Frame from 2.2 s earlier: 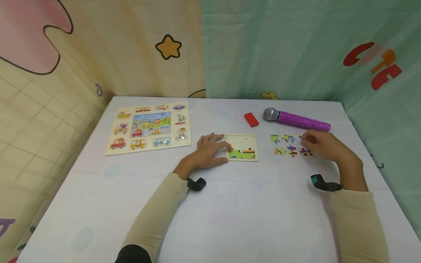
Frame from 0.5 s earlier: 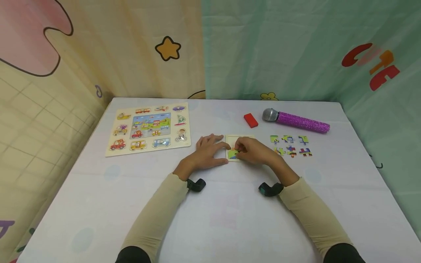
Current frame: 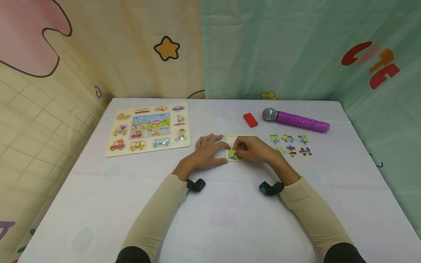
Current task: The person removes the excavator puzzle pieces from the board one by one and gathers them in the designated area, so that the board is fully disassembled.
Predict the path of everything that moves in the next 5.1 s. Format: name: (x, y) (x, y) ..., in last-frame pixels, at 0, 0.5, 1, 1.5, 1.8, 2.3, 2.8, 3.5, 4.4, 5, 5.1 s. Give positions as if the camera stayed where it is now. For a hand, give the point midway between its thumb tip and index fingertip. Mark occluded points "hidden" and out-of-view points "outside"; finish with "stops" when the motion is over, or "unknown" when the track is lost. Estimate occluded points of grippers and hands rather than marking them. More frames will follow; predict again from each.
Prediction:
green and blue corner puzzle piece: (232, 155) (232, 155) (236, 151) (271, 159) (281, 164) stops
right hand: (235, 152) (232, 153) (239, 148) (274, 159) (283, 165) (283, 164) (269, 155) (241, 157) stops

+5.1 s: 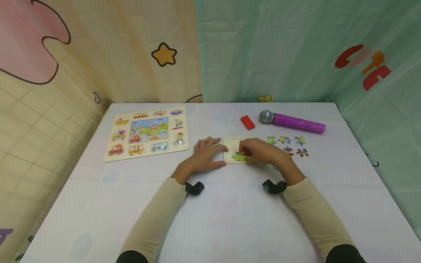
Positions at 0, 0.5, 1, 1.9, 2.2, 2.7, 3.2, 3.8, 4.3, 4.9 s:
green edge puzzle piece with dark tread: (239, 157) (245, 151) (282, 155) (291, 166) stops
right hand: (242, 158) (248, 150) (286, 156) (295, 166) (296, 165) (287, 156) (244, 159) (245, 157) (247, 158) (248, 152)

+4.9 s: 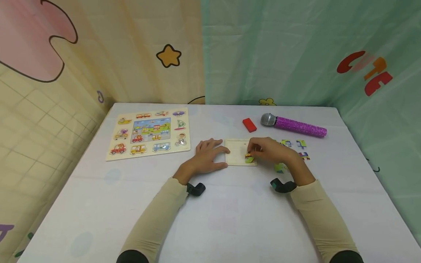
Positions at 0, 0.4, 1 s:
green corner puzzle piece with orange tread: (249, 157) (275, 150) (308, 168)
right hand: (249, 154) (276, 146) (309, 164)

